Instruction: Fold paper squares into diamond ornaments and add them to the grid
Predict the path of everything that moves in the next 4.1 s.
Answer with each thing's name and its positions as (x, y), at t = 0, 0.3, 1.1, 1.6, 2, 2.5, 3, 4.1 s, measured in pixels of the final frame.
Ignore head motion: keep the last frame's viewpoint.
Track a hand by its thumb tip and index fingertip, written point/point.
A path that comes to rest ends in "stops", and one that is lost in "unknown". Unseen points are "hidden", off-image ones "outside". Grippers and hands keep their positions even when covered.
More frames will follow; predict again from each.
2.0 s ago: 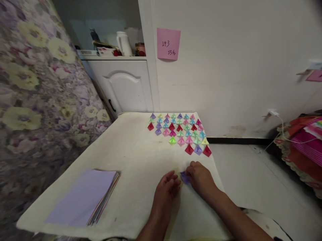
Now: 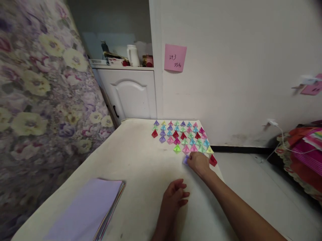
left hand: (184, 189)/(183, 182) (182, 188)/(182, 183) (179, 186)/(179, 184) (182, 182)/(181, 178) (188, 166)/(187, 159) (187, 162)/(189, 162) (187, 162)/(188, 162) (187, 161)/(188, 159)
right hand: (192, 159)/(191, 160) (190, 158)/(190, 158) (197, 158)/(199, 162) (203, 179)/(203, 182) (201, 184)/(201, 185) stops

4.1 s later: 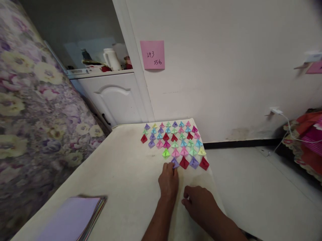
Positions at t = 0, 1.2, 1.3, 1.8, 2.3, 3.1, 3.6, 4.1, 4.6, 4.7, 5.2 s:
lavender paper square: (70, 220) (70, 220) (70, 220) (70, 220) (70, 220) (70, 220) (70, 220) (65, 238) (63, 238) (62, 238) (104, 203)
left hand: (174, 170)/(175, 167) (172, 180)/(175, 174) (172, 181)/(175, 174) (171, 178)/(171, 166) (162, 186)/(165, 179) (68, 236)/(77, 228) outside/(80, 234) outside/(78, 240) outside outside (101, 229)/(111, 229)
right hand: (186, 201)/(185, 199) (186, 200)/(186, 200) (186, 200)/(186, 200) (187, 200)/(187, 200) (186, 201)/(186, 201) (182, 208)/(184, 214) (182, 208)/(185, 211) (182, 208)/(185, 210) (182, 208)/(185, 211) (182, 207)/(185, 211) (162, 217)/(165, 222)

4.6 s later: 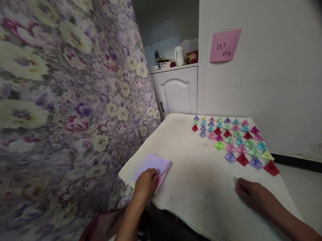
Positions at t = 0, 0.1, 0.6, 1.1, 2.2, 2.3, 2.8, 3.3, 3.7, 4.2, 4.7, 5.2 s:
lavender paper square: (152, 169) (152, 168) (181, 157) (237, 164) (239, 163) (239, 162) (233, 157) (235, 156) (239, 155) (234, 160) stops
left hand: (156, 176)/(158, 179) (155, 176)/(157, 178) (184, 170)/(188, 174) (249, 199)/(248, 197) (221, 163)/(218, 170) (219, 162)/(216, 169) (216, 158)/(214, 163) (217, 160)/(213, 164) (222, 161)/(215, 161) (216, 160)/(213, 163) (216, 159)/(210, 160) (217, 158)/(215, 155)
right hand: (239, 190)/(242, 194) (239, 190)/(242, 193) (228, 184)/(228, 191) (246, 171)/(239, 166) (258, 164)/(246, 158) (258, 163)/(246, 158) (250, 167)/(251, 169) (253, 163)/(250, 166) (254, 164)/(266, 175) (251, 168)/(266, 178) (248, 167)/(250, 159) (247, 167)/(251, 153)

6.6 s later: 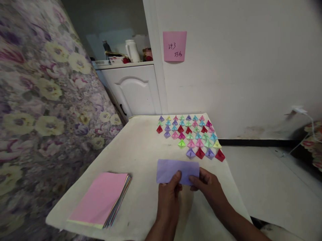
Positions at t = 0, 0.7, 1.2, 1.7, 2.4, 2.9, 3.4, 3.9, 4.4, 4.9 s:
lavender paper square: (178, 172) (175, 172) (181, 176) (180, 173) (185, 173) stops
left hand: (179, 172)/(177, 172) (179, 172)/(176, 171) (187, 176)/(185, 182) (188, 177)/(185, 184) (189, 176)/(188, 195) (195, 180)/(193, 188) (195, 179)/(195, 184) (196, 180)/(196, 188) (194, 178)/(196, 186) (193, 178)/(196, 187)
right hand: (190, 177)/(189, 176) (201, 171)/(198, 161) (199, 185)/(189, 184) (195, 181)/(196, 182) (197, 174)/(202, 178) (197, 175)/(204, 178) (198, 174)/(206, 177) (198, 173)/(205, 176) (198, 173)/(204, 175) (200, 172)/(199, 162)

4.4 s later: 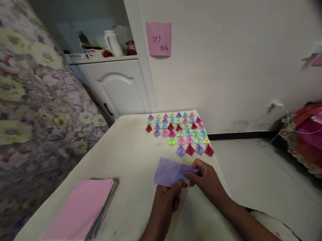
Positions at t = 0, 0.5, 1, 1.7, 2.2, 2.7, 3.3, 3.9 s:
left hand: (182, 179)/(185, 186) (181, 178)/(185, 187) (174, 175)/(177, 179) (181, 181)/(182, 195) (180, 180)/(182, 184) (181, 182)/(181, 191) (182, 181)/(182, 193) (178, 176)/(182, 195)
right hand: (186, 173)/(192, 175) (188, 172)/(188, 161) (185, 178)/(183, 168) (185, 180)/(192, 181) (185, 178)/(192, 178) (186, 177)/(193, 178) (187, 174)/(194, 176) (187, 171)/(194, 175)

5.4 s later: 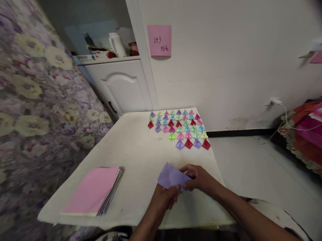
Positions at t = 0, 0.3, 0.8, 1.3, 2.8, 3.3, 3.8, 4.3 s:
lavender paper square: (173, 177) (174, 200) (176, 196) stops
left hand: (182, 185)/(178, 195) (178, 209)/(173, 231) (187, 233)/(189, 208) (185, 216)/(182, 197) (182, 205)/(180, 209) (188, 216)/(193, 204) (198, 230)/(197, 205) (194, 227)/(196, 206)
right hand: (184, 187)/(179, 174) (187, 210)/(181, 192) (188, 206)/(184, 189) (200, 210)/(192, 197) (200, 203)/(203, 209) (200, 205)/(203, 208) (201, 205)/(205, 208) outside/(192, 218)

